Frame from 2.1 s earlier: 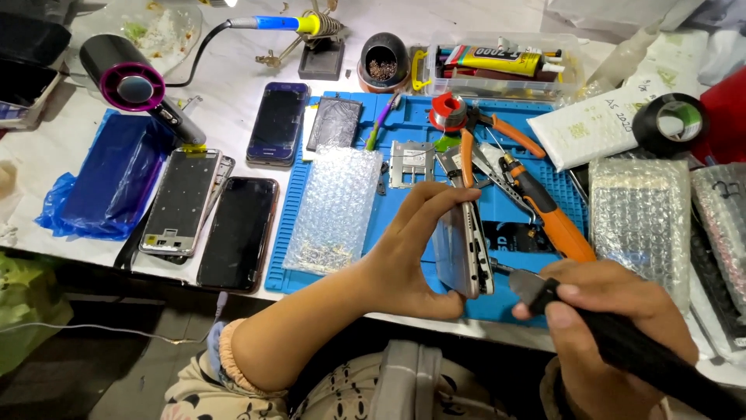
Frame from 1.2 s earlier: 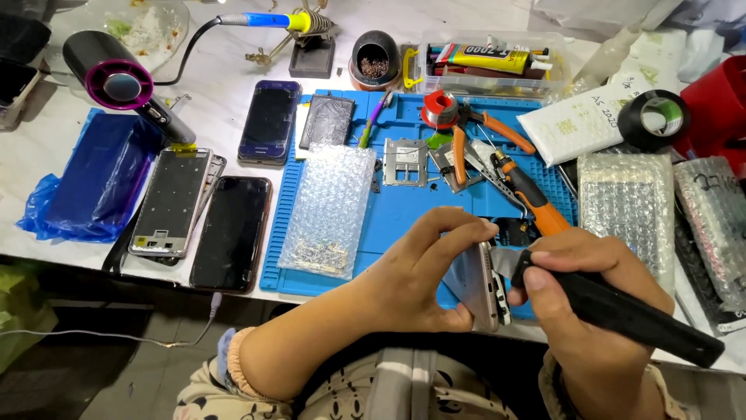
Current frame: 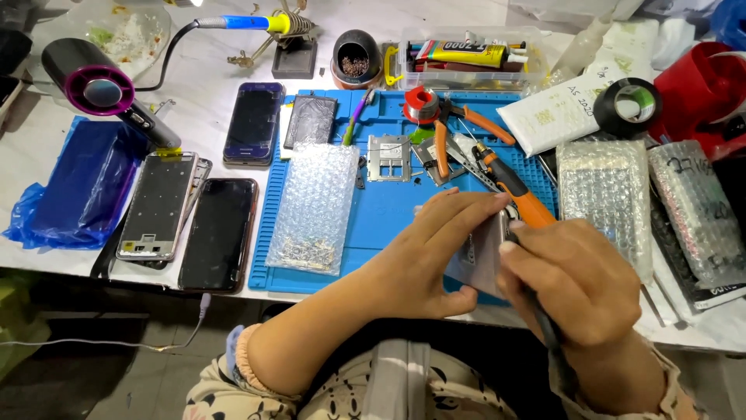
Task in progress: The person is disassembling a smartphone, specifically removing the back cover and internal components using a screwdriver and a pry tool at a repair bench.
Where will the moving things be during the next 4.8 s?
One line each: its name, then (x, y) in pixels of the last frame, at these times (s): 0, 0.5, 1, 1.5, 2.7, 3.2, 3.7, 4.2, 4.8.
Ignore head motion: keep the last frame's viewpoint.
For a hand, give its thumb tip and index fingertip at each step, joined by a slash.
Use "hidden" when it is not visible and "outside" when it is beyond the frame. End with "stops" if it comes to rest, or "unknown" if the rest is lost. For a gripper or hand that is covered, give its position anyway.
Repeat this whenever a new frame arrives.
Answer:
pale pink phone back cover: (479, 254) (465, 251) (447, 250) (453, 251) (436, 260) (411, 241) (385, 225) (361, 204) (356, 203)
phone body with orange flex cables: (505, 239) (492, 245) (483, 241) (486, 239) (472, 228) (464, 225) (464, 236) (478, 247) (497, 254)
black-handled pry knife: (541, 317) (538, 274) (543, 279) (547, 309) (561, 298) (589, 288) (579, 313) (567, 318) hidden
left hand: (480, 284)/(500, 204) (463, 283)/(477, 204) (454, 288)/(466, 204) (464, 290)/(464, 206) (449, 285)/(428, 217) (428, 270)/(392, 176) (392, 266)/(397, 175) (354, 230)/(351, 149) (342, 220)/(347, 156)
right hand: (503, 267)/(507, 256) (494, 291)/(487, 225) (499, 283)/(498, 232) (497, 269)/(522, 238) (518, 254)/(540, 229) (552, 253)/(567, 222) (540, 265)/(552, 243) (534, 279)/(545, 262) (575, 268)/(579, 249)

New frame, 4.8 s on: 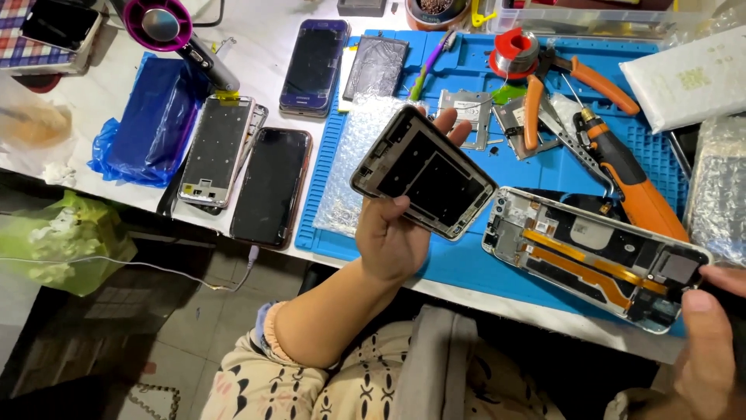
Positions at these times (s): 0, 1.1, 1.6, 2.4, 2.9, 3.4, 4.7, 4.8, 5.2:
pale pink phone back cover: (424, 174) (417, 186) (453, 193) (509, 239) (506, 239) (512, 247) (538, 273) (537, 273) (530, 270)
phone body with orange flex cables: (594, 257) (546, 242) (546, 242) (561, 258) (559, 261) (560, 273) (580, 304) (579, 304) (572, 296)
black-handled pry knife: hidden hidden hidden (734, 367) (693, 348) (739, 371) outside outside outside
left hand: (405, 194)/(420, 114) (405, 214)/(390, 137) (458, 227)/(437, 151) (562, 286)/(579, 235) (556, 281)/(575, 236) (558, 314)/(578, 252) (554, 371)/(597, 270) (555, 370)/(596, 270) (559, 361)/(583, 258)

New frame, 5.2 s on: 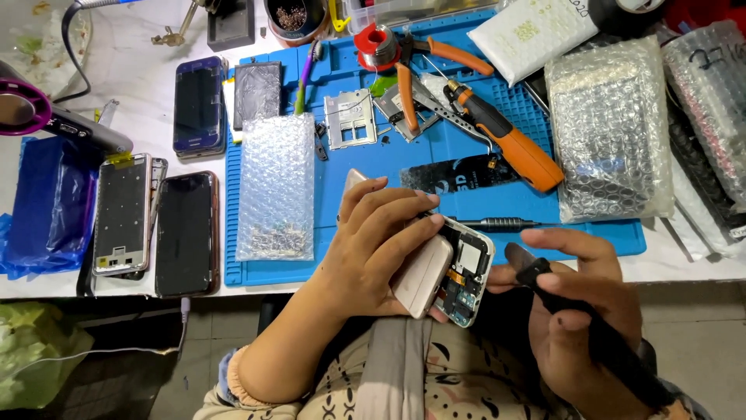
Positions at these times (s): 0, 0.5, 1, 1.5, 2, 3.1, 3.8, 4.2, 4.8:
pale pink phone back cover: (399, 247) (389, 243) (387, 241) (387, 240) (390, 239) (396, 238) (297, 219) (316, 183) hidden
phone body with orange flex cables: (443, 259) (440, 251) (438, 244) (437, 242) (443, 243) (447, 240) (426, 185) (417, 196) (317, 206)
black-handled pry knife: (589, 329) (522, 316) (514, 308) (513, 304) (520, 299) (518, 289) (511, 258) (509, 270) (418, 271)
left hand: (442, 321)/(438, 223) (446, 300)/(425, 222) (446, 291)/(425, 217) (446, 291)/(425, 213) (449, 289)/(431, 217) (456, 302)/(431, 211) (287, 217)/(205, 192) (301, 186)/(207, 158) (292, 241)/(294, 178)
right hand: (570, 308)/(541, 277) (478, 291)/(473, 264) (470, 281)/(476, 273) (471, 279)/(477, 270) (480, 274)/(477, 251) (476, 271)/(476, 253) (475, 250)/(473, 201) (470, 261)/(464, 207) (379, 270)/(378, 216)

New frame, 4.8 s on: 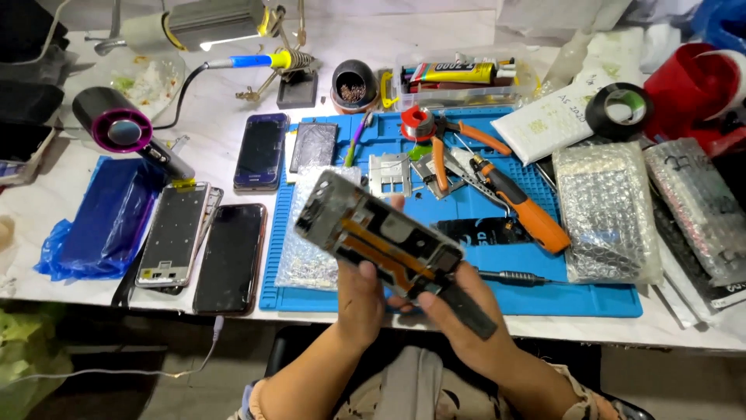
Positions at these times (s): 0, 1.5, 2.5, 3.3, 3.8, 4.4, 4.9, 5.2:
phone body with orange flex cables: (379, 237) (365, 220) (377, 227) (347, 222) (338, 220) (335, 222) (335, 221) (343, 222)
black-handled pry knife: (457, 301) (434, 231) stops
left hand: (362, 260)/(366, 212) (384, 244)/(388, 213) (395, 255)/(405, 233) (360, 237)/(358, 194) (349, 235)/(339, 192) (348, 238)/(333, 195) (350, 238)/(336, 195) (362, 239)/(355, 196)
right hand: (424, 296)/(421, 253) (376, 240)/(381, 214) (396, 225)/(396, 226) (478, 143)/(470, 136) (455, 180)/(445, 179) (511, 129)/(509, 128) (509, 249)/(492, 225) (543, 306)/(494, 265)

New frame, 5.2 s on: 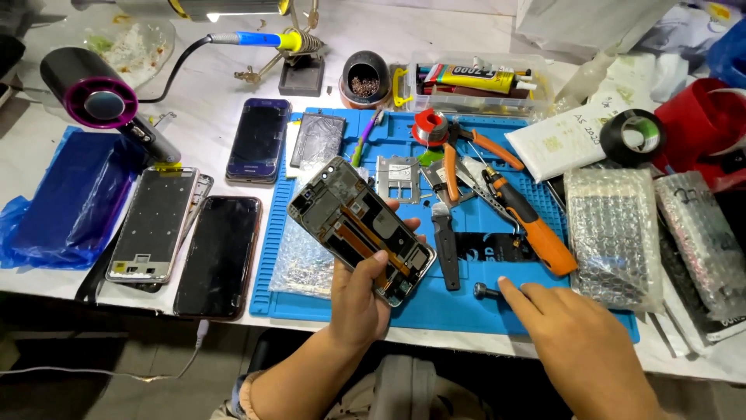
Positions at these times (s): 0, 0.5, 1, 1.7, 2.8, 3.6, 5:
phone body with orange flex cables: (361, 231) (384, 240) (405, 250) (408, 248) (398, 247) (399, 247) (383, 243)
gray precision screwdriver: (513, 296) (539, 269) (532, 304) (590, 314) (483, 300) (484, 299) (472, 313)
left hand: (383, 252)/(376, 203) (400, 259)/(395, 211) (419, 264)/(418, 223) (424, 271)/(418, 222) (377, 257)/(433, 235) (380, 250)/(437, 235) (356, 247)/(417, 230)
right hand: (551, 329)/(505, 282) (525, 286)/(547, 260) (500, 299)/(573, 312) (532, 310)/(668, 354) (456, 306)/(521, 311) (460, 299)/(530, 306) (451, 314)/(487, 308)

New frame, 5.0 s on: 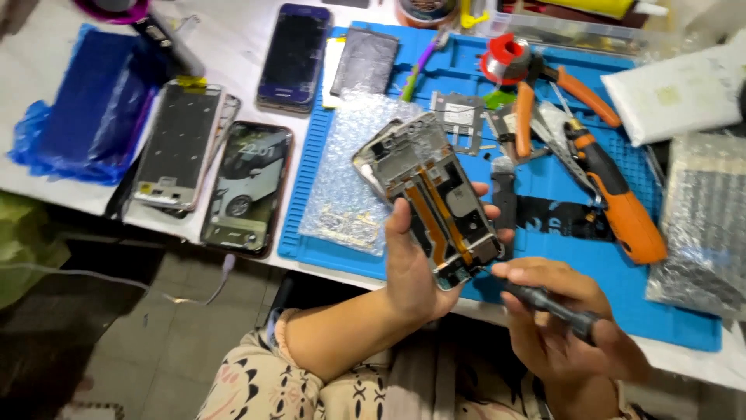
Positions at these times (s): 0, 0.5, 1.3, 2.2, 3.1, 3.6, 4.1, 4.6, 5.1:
phone body with orange flex cables: (436, 201) (434, 200) (436, 199) (436, 200) (437, 199) (432, 203) (479, 219) (480, 220) (492, 224)
gray precision screwdriver: (545, 304) (543, 294) (541, 294) (540, 292) (542, 291) (559, 295) (642, 279) (618, 273) (627, 282)
left hand: (403, 201)/(479, 190) (407, 193)/(477, 193) (409, 193)/(477, 191) (410, 193)/(478, 192) (412, 194)/(478, 189) (404, 198)/(475, 187) (446, 209)/(525, 193) (501, 235)/(531, 208) (523, 256)/(536, 213)
right hand: (509, 296)/(568, 302) (505, 279)/(549, 260) (504, 278)/(541, 259) (505, 279)/(542, 265) (496, 274)/(523, 262) (522, 281)/(618, 308) (588, 248)/(743, 293) (565, 252)/(712, 269) (562, 261)/(729, 293)

